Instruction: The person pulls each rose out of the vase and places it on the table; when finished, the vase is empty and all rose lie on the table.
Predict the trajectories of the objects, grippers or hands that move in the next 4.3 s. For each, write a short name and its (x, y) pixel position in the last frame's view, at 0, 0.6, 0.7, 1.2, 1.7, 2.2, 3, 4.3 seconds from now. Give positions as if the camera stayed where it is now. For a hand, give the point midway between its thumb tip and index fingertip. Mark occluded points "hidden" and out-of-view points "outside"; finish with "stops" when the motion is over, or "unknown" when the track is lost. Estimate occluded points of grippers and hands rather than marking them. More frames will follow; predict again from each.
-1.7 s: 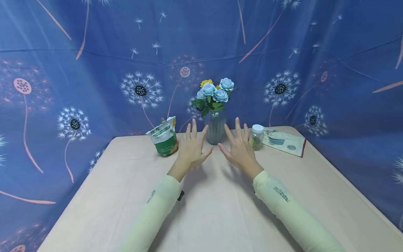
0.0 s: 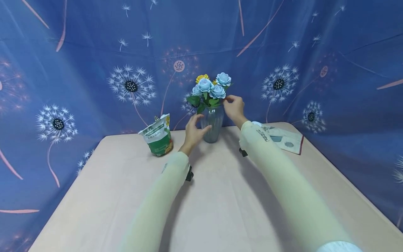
ribbed glass vase: (213, 125) (213, 125) (213, 125) (213, 125) (212, 127) (209, 134) (209, 140) (209, 141)
light blue rose: (224, 80) (222, 81) (221, 80) (221, 81) (219, 82) (213, 86) (216, 94) (229, 81)
light blue rose: (205, 85) (205, 85) (205, 85) (204, 86) (202, 87) (194, 92) (194, 100) (197, 99)
light blue rose: (217, 92) (217, 92) (217, 92) (216, 93) (214, 95) (208, 101) (209, 108) (212, 107)
left hand: (211, 120) (211, 117) (212, 117) (213, 115) (213, 117) (208, 124) (208, 130) (208, 129)
right hand: (227, 98) (224, 100) (224, 101) (223, 101) (221, 102) (217, 109) (217, 118) (224, 104)

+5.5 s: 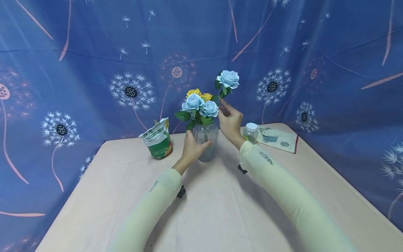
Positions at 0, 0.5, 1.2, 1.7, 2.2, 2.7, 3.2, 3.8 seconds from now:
light blue rose: (229, 81) (245, 78) (271, 69) (298, 70) (289, 81) (273, 97) (269, 113) (273, 124)
right hand: (223, 102) (232, 97) (246, 91) (262, 93) (263, 111) (266, 129) (273, 143) (285, 150)

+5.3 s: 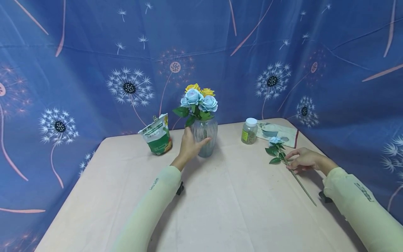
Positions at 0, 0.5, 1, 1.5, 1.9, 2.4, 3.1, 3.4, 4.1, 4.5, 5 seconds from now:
light blue rose: (193, 97) (193, 97) (193, 97) (193, 97) (193, 97) (193, 97) (193, 97) (193, 97) (194, 99) (195, 99) (203, 91)
right hand: (292, 165) (293, 164) (290, 155) (271, 149) (252, 143) (235, 135) (204, 123) (204, 118) (202, 118) (203, 117) (205, 108)

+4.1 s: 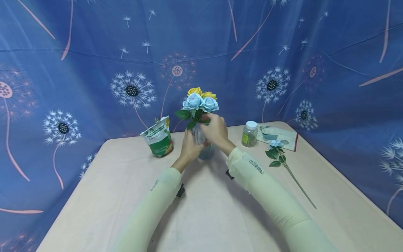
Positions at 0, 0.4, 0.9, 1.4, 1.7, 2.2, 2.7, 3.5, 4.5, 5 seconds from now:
light blue rose: (195, 102) (197, 102) (204, 94) (208, 98) (207, 91) (208, 76) (221, 68) (243, 57) (283, 44) (271, 70)
right hand: (203, 120) (204, 119) (206, 111) (207, 116) (208, 111) (210, 101) (214, 97) (229, 86) (260, 85) (262, 107)

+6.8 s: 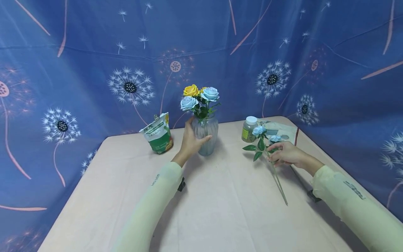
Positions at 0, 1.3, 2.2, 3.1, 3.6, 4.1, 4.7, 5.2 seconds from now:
light blue rose: (259, 132) (258, 142) stops
right hand: (274, 155) (273, 160) (272, 153) (226, 129) (211, 117) (214, 112) (211, 110) (212, 107)

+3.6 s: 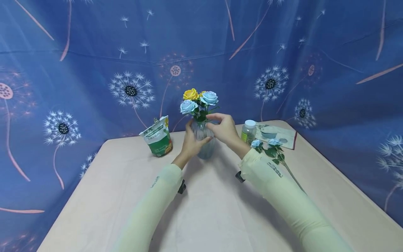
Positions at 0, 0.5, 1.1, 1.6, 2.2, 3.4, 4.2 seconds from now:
light blue rose: (209, 99) (211, 99) (211, 99) (210, 96) (218, 93) (235, 75) (239, 67)
right hand: (210, 120) (212, 115) (210, 113) (211, 110) (216, 107) (227, 92) (225, 92)

